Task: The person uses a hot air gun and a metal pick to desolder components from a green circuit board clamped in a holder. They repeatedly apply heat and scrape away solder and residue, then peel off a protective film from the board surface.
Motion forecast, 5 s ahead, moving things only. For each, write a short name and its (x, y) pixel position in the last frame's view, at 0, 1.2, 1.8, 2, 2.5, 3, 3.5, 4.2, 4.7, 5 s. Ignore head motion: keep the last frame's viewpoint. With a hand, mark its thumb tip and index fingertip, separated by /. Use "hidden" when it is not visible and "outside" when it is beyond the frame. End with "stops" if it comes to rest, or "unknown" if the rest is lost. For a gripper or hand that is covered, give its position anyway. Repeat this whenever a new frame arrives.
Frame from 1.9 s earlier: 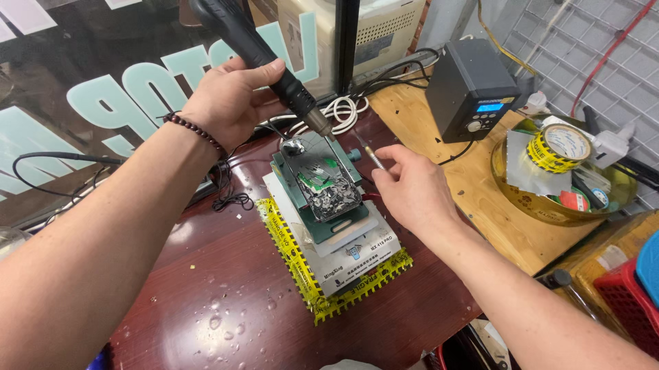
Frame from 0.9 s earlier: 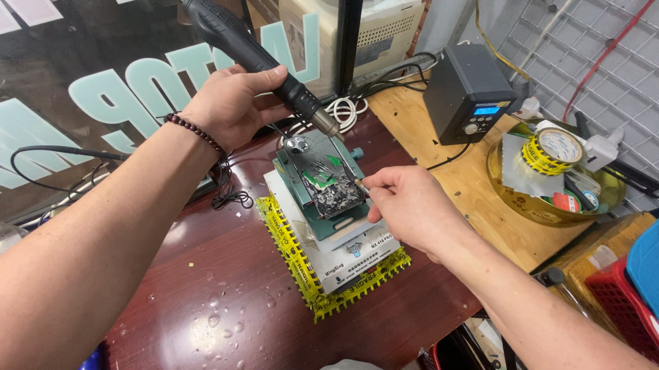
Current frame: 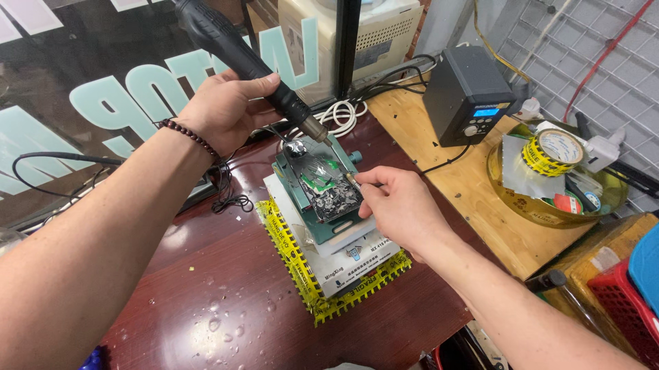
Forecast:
black hot air gun: (250, 64) (246, 71) (257, 72) (256, 74) (262, 73) (260, 74) (262, 75) (250, 71) (215, 57) (163, 88)
thin metal scraping pick: (356, 184) (353, 181) (349, 179) (350, 176) (351, 178) (348, 181) (342, 174) (350, 170) (373, 142) (343, 124)
left hand: (275, 75)/(275, 78) (268, 78)/(273, 82) (279, 82)/(278, 87) (278, 83)/(276, 85) (280, 87)/(276, 88) (282, 82)/(279, 86) (282, 86)/(281, 87) (276, 81)/(275, 81) (241, 56)/(236, 63) (183, 93)/(183, 100)
right hand: (362, 188)/(352, 182) (359, 180)/(349, 180) (356, 180)/(348, 180) (351, 165)/(343, 162) (357, 179)/(350, 184) (354, 183)/(350, 186) (352, 178)/(346, 175) (356, 179)/(357, 177) (379, 154)/(376, 155) (329, 158)/(352, 151)

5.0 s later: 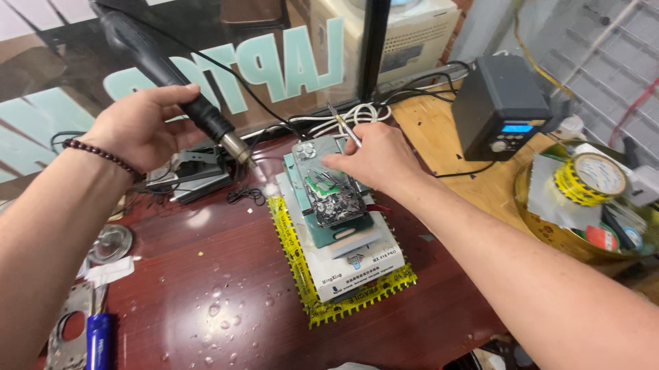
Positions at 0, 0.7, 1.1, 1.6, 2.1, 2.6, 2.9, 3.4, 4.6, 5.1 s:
black hot air gun: (173, 82) (179, 192) (231, 64) (264, 63) (263, 62) (263, 66) (264, 62) (191, 103) (177, 118) (245, 61)
thin metal scraping pick: (348, 131) (402, 158) (359, 168) (355, 168) (356, 167) (366, 169) (369, 173) (349, 126) (369, 148) (355, 167)
left hand: (191, 88)/(193, 95) (185, 209)/(182, 203) (246, 68)/(250, 77) (283, 71)/(283, 74) (284, 71)/(283, 74) (280, 71)/(280, 73) (281, 65)/(276, 70) (203, 113)/(210, 116) (191, 129)/(192, 131) (265, 61)/(264, 69)
right hand: (330, 164)/(355, 158) (395, 168)/(404, 168) (366, 178)/(363, 170) (361, 175)/(360, 169) (361, 171)/(358, 168) (371, 169)/(362, 169) (374, 170)/(365, 171) (334, 154)/(359, 156) (380, 157)/(375, 152) (360, 175)/(354, 163)

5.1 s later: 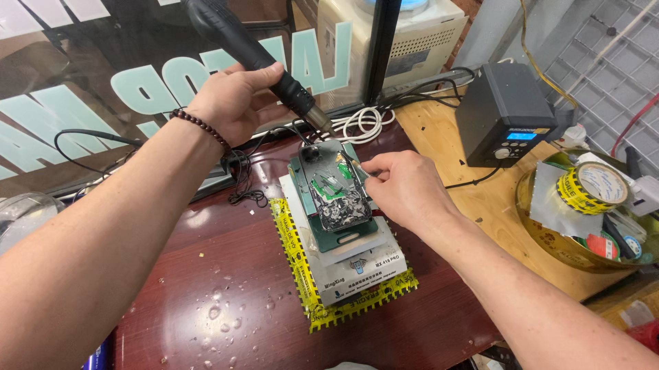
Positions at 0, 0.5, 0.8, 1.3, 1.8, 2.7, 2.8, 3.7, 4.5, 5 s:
black hot air gun: (257, 64) (267, 68) (270, 69) (270, 67) (261, 61) (272, 63) (269, 61) (273, 59) (277, 66) (268, 71)
thin metal scraping pick: (364, 173) (356, 172) (355, 172) (355, 169) (359, 170) (381, 147) (379, 151) (365, 157) stops
left hand: (278, 65)/(276, 72) (287, 72)/(283, 76) (289, 76)/(288, 77) (291, 73)/(287, 76) (280, 69)/(276, 74) (293, 69)/(286, 74) (290, 63)/(284, 70) (292, 63)/(289, 70) (297, 72)/(294, 73) (284, 70)/(283, 72)
right hand: (369, 181)/(363, 169) (362, 178)/(354, 169) (363, 181)/(356, 173) (362, 178)/(356, 168) (361, 177)/(361, 166) (383, 154)/(379, 152) (389, 159)/(381, 157) (372, 163)/(371, 160) (371, 159)/(368, 157) (380, 165)/(371, 162)

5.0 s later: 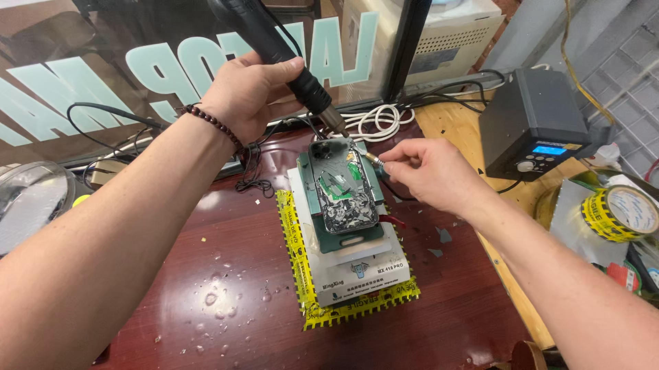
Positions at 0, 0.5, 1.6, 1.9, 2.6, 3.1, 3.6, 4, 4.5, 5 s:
black hot air gun: (280, 60) (279, 65) (271, 63) (253, 65) (203, 80) (185, 181) (236, 74) (288, 64) (251, 78) (182, 167)
thin metal scraping pick: (377, 161) (381, 159) (391, 157) (372, 168) (348, 121) (400, 131) (400, 150) (396, 150) (392, 156) (391, 161)
left hand: (297, 60)/(296, 62) (296, 71)/(294, 72) (294, 70)/(293, 74) (277, 72)/(275, 74) (223, 83)/(215, 88) (199, 200)/(197, 193) (256, 85)/(251, 87) (308, 68)/(302, 69) (270, 91)/(266, 93) (196, 180)/(194, 171)
right hand: (391, 170)/(382, 166) (394, 163)/(385, 160) (404, 157)/(389, 155) (387, 172)/(376, 166) (347, 146)/(353, 137) (409, 136)/(408, 141) (415, 150)/(406, 145) (410, 151)/(402, 147) (402, 160)/(395, 153) (401, 160)/(393, 153)

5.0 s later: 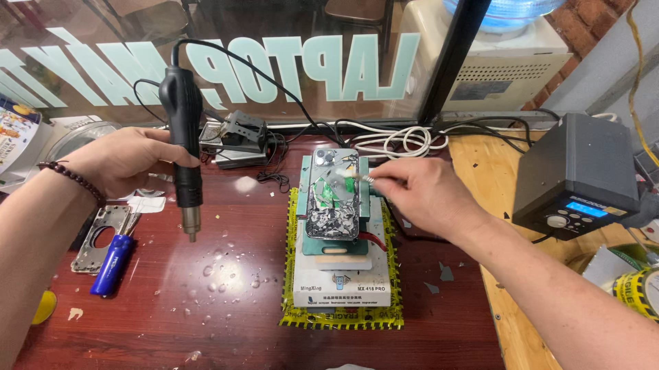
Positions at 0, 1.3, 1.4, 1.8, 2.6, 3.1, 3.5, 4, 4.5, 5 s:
black hot air gun: (185, 147) (297, 60) (296, 58) (295, 57) (294, 55) (298, 57) (292, 54) (266, 57) (273, 55) (273, 55)
thin metal scraping pick: (369, 180) (363, 171) (362, 171) (365, 168) (366, 158) (368, 161) (369, 165) (383, 157) (344, 175) (343, 172)
left hand: (193, 160)/(196, 152) (309, 65)/(309, 65) (309, 66)/(309, 64) (306, 62)/(308, 61) (305, 59)/(302, 58) (310, 66)/(310, 65) (307, 56)/(303, 56) (276, 62)/(276, 62) (289, 62)/(292, 68) (282, 62)/(285, 67)
right hand: (377, 182)/(373, 173) (367, 176)/(366, 171) (367, 176)/(367, 172) (372, 177)/(373, 174) (376, 163)/(375, 160) (374, 168)/(375, 162) (376, 167)/(373, 173) (386, 166)/(387, 167) (344, 188)/(345, 187) (343, 181)/(345, 180)

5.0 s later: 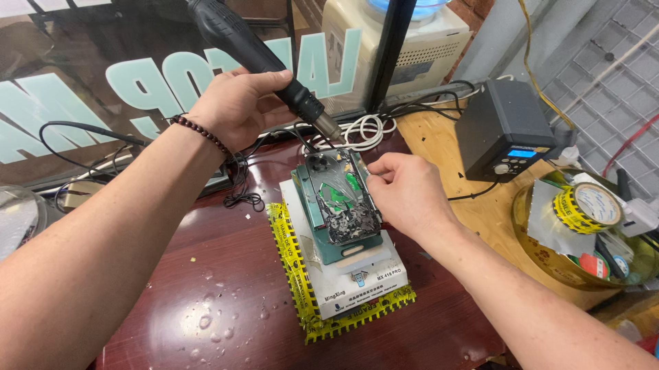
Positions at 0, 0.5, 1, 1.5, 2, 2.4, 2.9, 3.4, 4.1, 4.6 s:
black hot air gun: (268, 66) (269, 69) (273, 71) (263, 69) (272, 72) (277, 71) (240, 68) (231, 80) (270, 78) (258, 68)
thin metal scraping pick: (366, 171) (361, 175) (360, 170) (371, 162) (360, 169) (379, 164) (405, 113) (390, 135) (388, 144) (389, 131)
left hand: (283, 72)/(280, 77) (289, 74)/(284, 79) (292, 79)/(286, 80) (278, 73)/(273, 76) (287, 76)/(284, 78) (299, 80)/(295, 81) (264, 72)/(258, 71) (253, 83)/(245, 82) (290, 82)/(285, 84) (283, 71)/(274, 71)
right hand: (371, 179)/(368, 178) (369, 186)/(367, 183) (369, 180)/(366, 178) (373, 172)/(368, 171) (366, 175)/(366, 172) (385, 166)/(377, 164) (393, 129)/(396, 140) (400, 146)/(388, 137) (404, 143)/(394, 138) (397, 133)/(392, 127)

